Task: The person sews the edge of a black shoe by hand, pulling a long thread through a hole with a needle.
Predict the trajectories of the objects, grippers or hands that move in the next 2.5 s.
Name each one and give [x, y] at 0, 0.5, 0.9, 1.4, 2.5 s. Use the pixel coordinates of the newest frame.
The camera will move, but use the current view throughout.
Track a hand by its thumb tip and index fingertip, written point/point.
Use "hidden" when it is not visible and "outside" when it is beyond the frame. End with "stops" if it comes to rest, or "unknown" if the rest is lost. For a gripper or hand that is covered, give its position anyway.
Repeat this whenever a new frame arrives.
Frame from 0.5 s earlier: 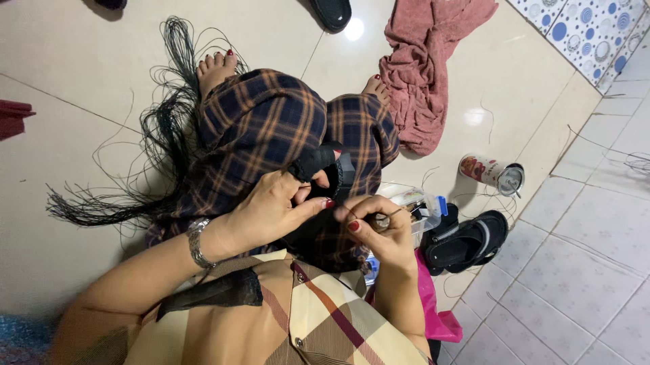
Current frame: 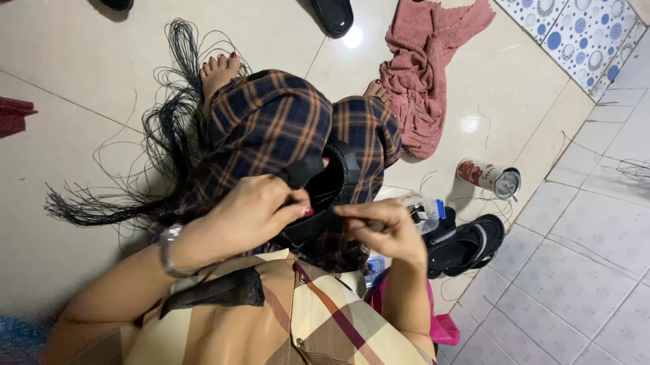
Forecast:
black shoe: [320, 197] [318, 194] [318, 194] [318, 194] [349, 213]
sewing awl needle with handle: [375, 224] [551, 264] [498, 237] [421, 197] [426, 214]
long black sewing thread: [323, 206] [319, 188] [326, 187] hidden hidden
left hand: [311, 211]/[304, 209] [85, 89]/[54, 64] [301, 195]/[288, 199] [331, 203]/[298, 206] [309, 219]/[301, 173]
right hand: [351, 223]/[339, 211] [601, 265]/[614, 269] [375, 195]/[379, 191] [391, 193]/[396, 188] [395, 199]/[404, 174]

